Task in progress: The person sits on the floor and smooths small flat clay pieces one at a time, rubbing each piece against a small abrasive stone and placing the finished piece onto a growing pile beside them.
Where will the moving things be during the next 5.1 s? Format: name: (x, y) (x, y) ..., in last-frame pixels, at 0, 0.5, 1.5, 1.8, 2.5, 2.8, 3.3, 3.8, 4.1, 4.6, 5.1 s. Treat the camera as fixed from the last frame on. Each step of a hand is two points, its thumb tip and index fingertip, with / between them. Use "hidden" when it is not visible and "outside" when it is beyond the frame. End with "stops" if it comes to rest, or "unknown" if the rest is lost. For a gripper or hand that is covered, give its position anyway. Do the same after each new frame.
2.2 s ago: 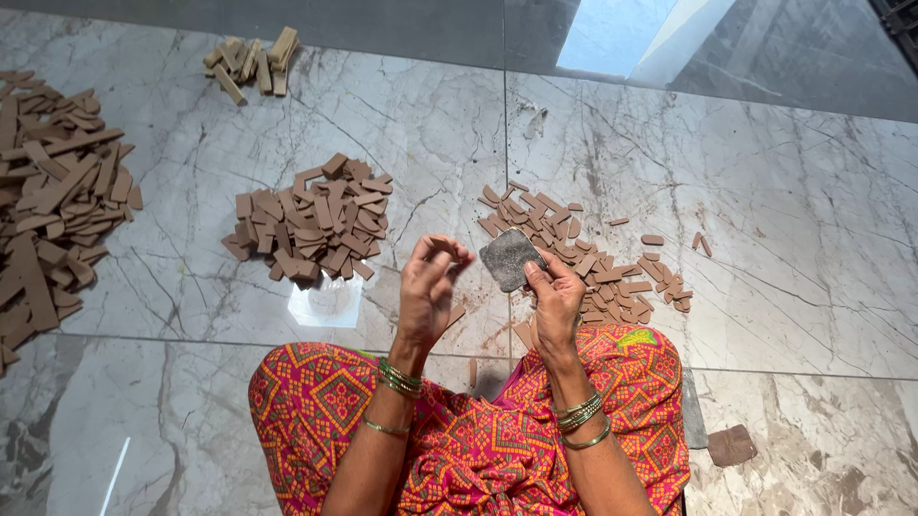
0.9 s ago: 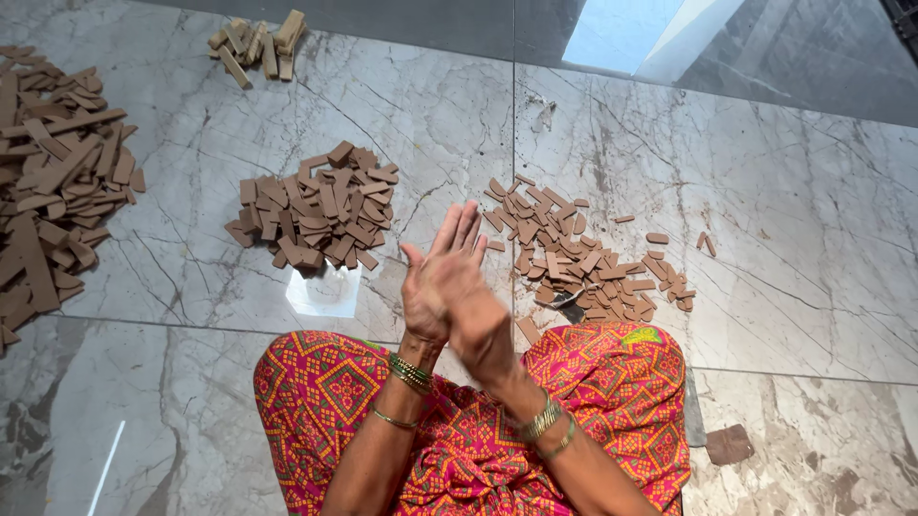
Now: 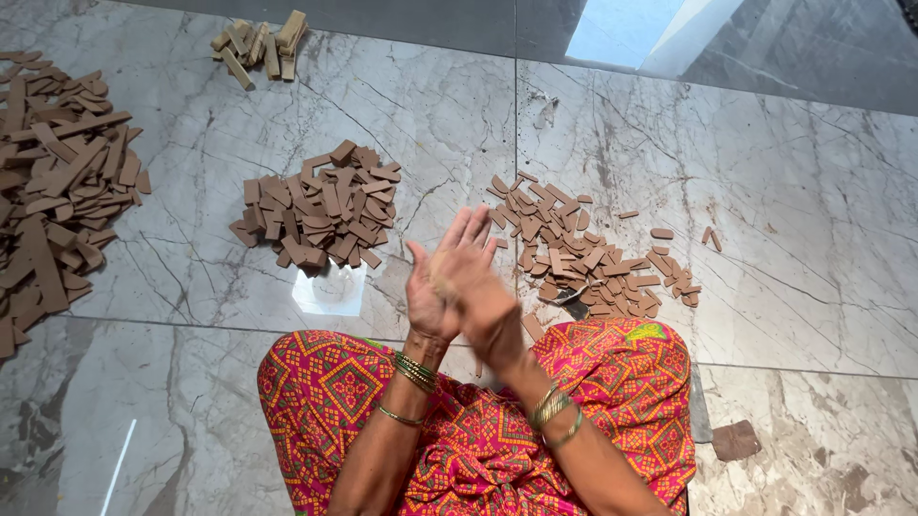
square grey sandpaper piece: hidden hidden (488, 247) (466, 251) (478, 236) (461, 254) (585, 315) (748, 423) stops
larger grey sandpaper sheet: (700, 409) (700, 409) (700, 409) (700, 409) (700, 409) (700, 409) (700, 409) (700, 409) (707, 403) (729, 422) (719, 429)
short flat brown clay piece: hidden hidden (471, 260) (472, 261) (473, 266) (450, 267) (418, 268) (407, 281) (357, 244) hidden hidden
left hand: (403, 237)/(468, 205) (403, 237)/(472, 208) (440, 235)/(473, 228) (443, 241)/(477, 227) (413, 247)/(486, 230) (412, 246)/(484, 234) (386, 249)/(417, 244) (391, 259)/(411, 257) (345, 212)/(352, 211) (326, 248)/(327, 246) (318, 228)/(320, 220)
right hand: (461, 292)/(447, 271) (461, 295)/(442, 271) (493, 247)/(496, 236) (492, 263)/(485, 235) (483, 277)/(469, 253) (488, 283)/(469, 250) (598, 316)/(592, 307) (674, 408)/(722, 384) (667, 377)/(695, 378) (714, 407)/(726, 398) (636, 407)/(642, 391)

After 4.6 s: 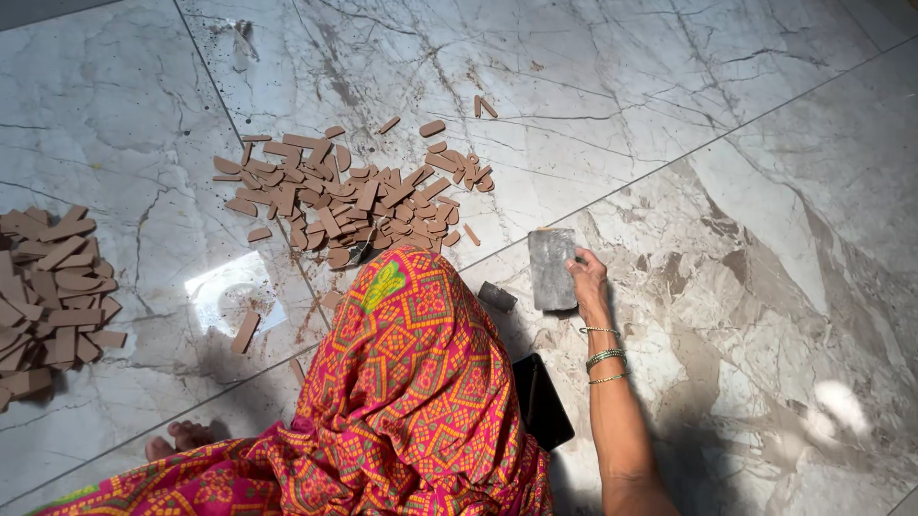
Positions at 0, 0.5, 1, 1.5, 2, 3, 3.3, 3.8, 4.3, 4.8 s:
larger grey sandpaper sheet: (552, 269) (539, 283) stops
small dark abrasive piece: (496, 297) (506, 288) (444, 178) (388, 201) (325, 227) (234, 232) (231, 243) (232, 246) stops
long flat brown clay piece: hidden hidden hidden hidden hidden (264, 201) (251, 219) (256, 223) stops
left hand: (72, 320)/(73, 315) (36, 305)/(38, 292) (74, 310)/(45, 287) outside (250, 210)/(283, 186) (182, 223)/(269, 178) (176, 227)/(259, 180) (180, 234)/(262, 179) (170, 237)/(258, 181) (171, 237)/(255, 182)
right hand: (561, 248)/(570, 234) (502, 284)/(501, 266) (442, 189)/(444, 172) (388, 193)/(405, 171) (298, 238)/(307, 239) (271, 253)/(227, 231) (269, 270)/(224, 252) (278, 258)/(230, 235) (271, 259)/(227, 238) (274, 263)/(237, 244)

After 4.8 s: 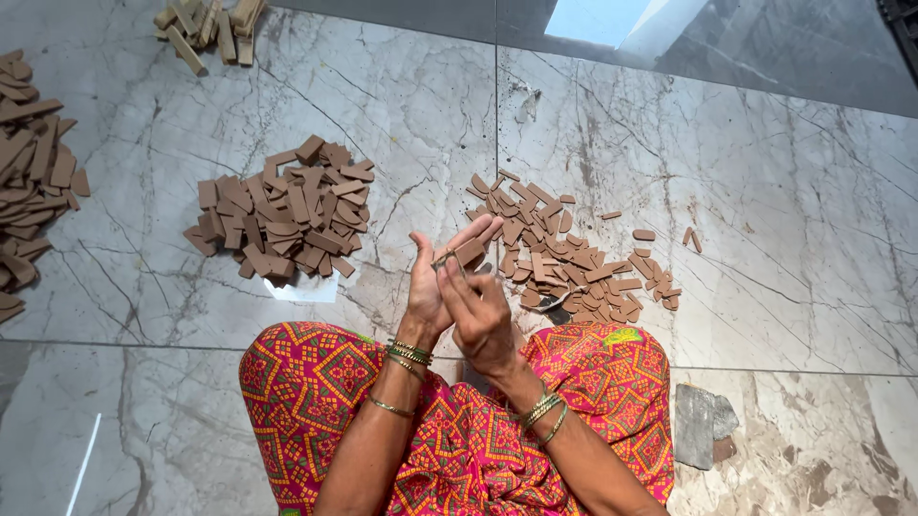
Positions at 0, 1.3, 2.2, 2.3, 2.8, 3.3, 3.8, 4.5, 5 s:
small dark abrasive piece: (445, 261) (493, 225) (439, 270) (470, 246) (473, 272) (501, 267) (465, 275) (454, 266) (452, 265)
long flat brown clay piece: (468, 252) (469, 256) (444, 265) (450, 266) (455, 258) (479, 274) hidden hidden hidden
left hand: (411, 229)/(489, 218) (427, 230)/(479, 224) (394, 233)/(473, 221) (397, 233)/(473, 221) (431, 248)/(457, 224) (482, 283)/(488, 282) (469, 284)/(469, 281) (468, 273)/(464, 271) (466, 274)/(463, 273)
right hand: (472, 287)/(458, 260) (501, 251)/(492, 232) (476, 280)/(462, 256) (476, 282)/(463, 256) (465, 283)/(467, 270) (514, 274)/(502, 262) (501, 286)/(483, 259) (494, 278)/(473, 252) (488, 274)/(469, 250)

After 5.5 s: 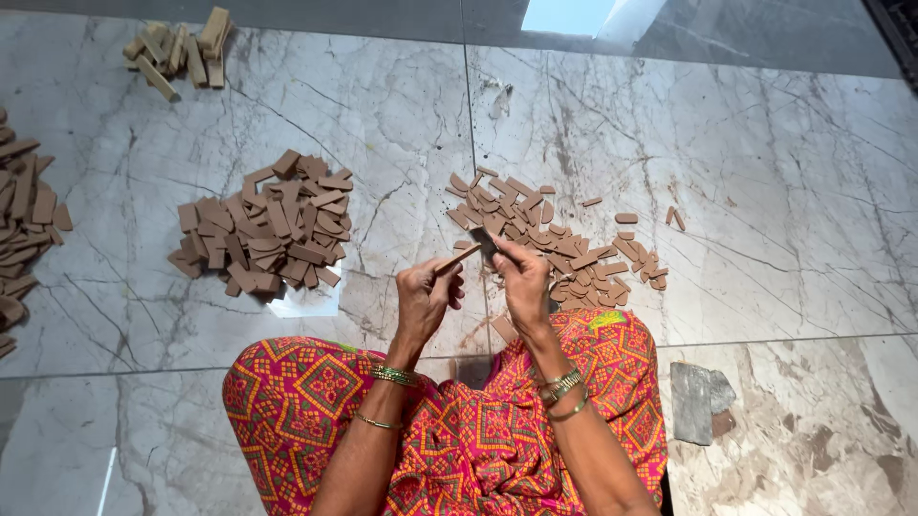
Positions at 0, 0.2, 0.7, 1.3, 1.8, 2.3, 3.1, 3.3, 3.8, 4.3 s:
small dark abrasive piece: (485, 244) (483, 248) (458, 252) (485, 244) (424, 268) (451, 245) (466, 234) (460, 242) (445, 245) (446, 245)
long flat brown clay piece: (458, 258) (455, 268) (441, 270) (448, 262) (444, 256) (438, 263) (437, 256) (444, 259) (434, 264) (436, 264)
left hand: (453, 265)/(462, 266) (459, 272)/(463, 270) (450, 268)/(451, 264) (454, 262)/(457, 256) (437, 265)/(442, 255) (429, 268)/(438, 256) (433, 265)/(438, 251) (444, 263)/(447, 252) (438, 269)/(439, 263) (436, 268)/(439, 264)
right hand: (491, 251)/(488, 231) (480, 259)/(480, 244) (483, 288)/(454, 256) (499, 266)/(489, 239) (460, 288)/(440, 260) (468, 282)/(445, 247) (473, 262)/(463, 232) (474, 265)/(463, 235) (472, 281)/(446, 246) (475, 279)/(448, 249)

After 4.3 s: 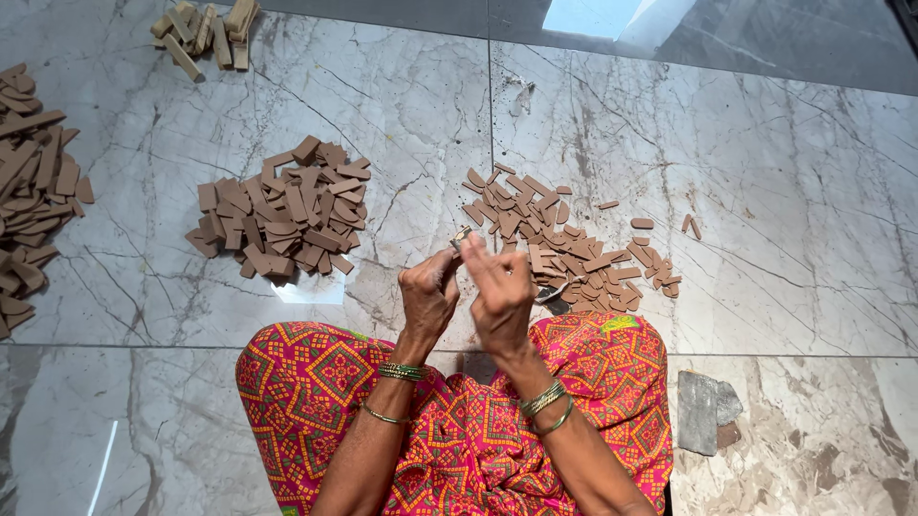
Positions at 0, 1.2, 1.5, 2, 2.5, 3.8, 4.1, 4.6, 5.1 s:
small dark abrasive piece: (460, 241) (444, 245) (454, 246) (462, 239) (463, 244) (498, 266) (516, 274) (444, 246) (449, 250)
left hand: (449, 263)/(452, 260) (447, 256)/(448, 258) (439, 262)/(447, 249) (443, 261)/(447, 246) (451, 259)/(458, 247) (435, 246)/(448, 247) (436, 242)/(430, 247) (384, 234)/(466, 221) (383, 240)/(463, 220)
right hand: (488, 276)/(463, 245) (480, 278)/(460, 246) (484, 281)/(463, 246) (480, 283)/(459, 247) (486, 270)/(479, 241) (505, 276)/(497, 262) (518, 265)/(513, 259) (457, 280)/(441, 250) (466, 279)/(449, 253)

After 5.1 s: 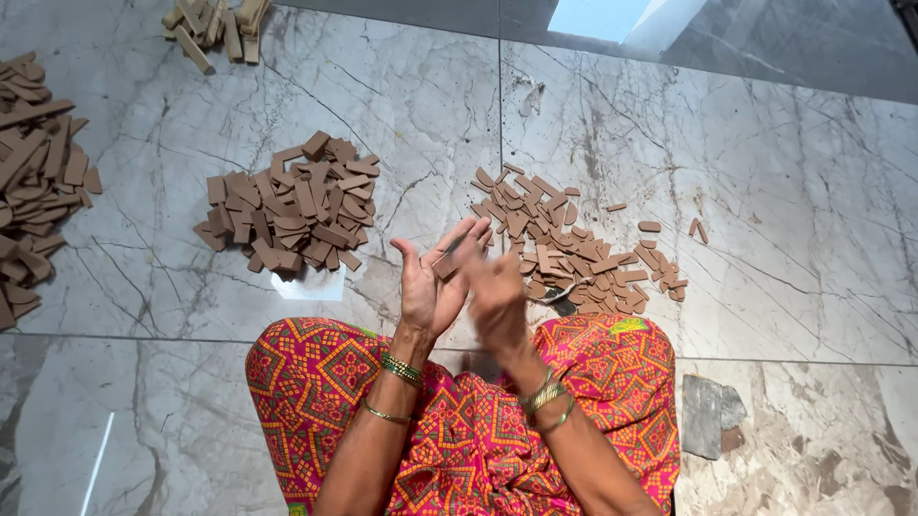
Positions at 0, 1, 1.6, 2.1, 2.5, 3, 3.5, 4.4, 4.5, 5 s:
small dark abrasive piece: (458, 249) (459, 244) (472, 254) (474, 262) (484, 244) (464, 248) (465, 243) (435, 268) (476, 233) (446, 262)
left hand: (391, 238)/(471, 220) (394, 237)/(471, 220) (410, 234)/(439, 216) (394, 235)/(432, 216) (405, 235)/(475, 225) (396, 241)/(473, 222) (397, 242)/(474, 221) (395, 238)/(474, 214) (430, 240)/(473, 219) (463, 258)/(444, 216)
right hand: (474, 278)/(458, 252) (472, 274)/(456, 252) (470, 261)/(472, 246) (462, 272)/(459, 262) (486, 268)/(479, 243) (464, 282)/(458, 248) (472, 272)/(462, 240) (471, 267)/(463, 233) (485, 260)/(480, 232) (482, 273)/(465, 248)

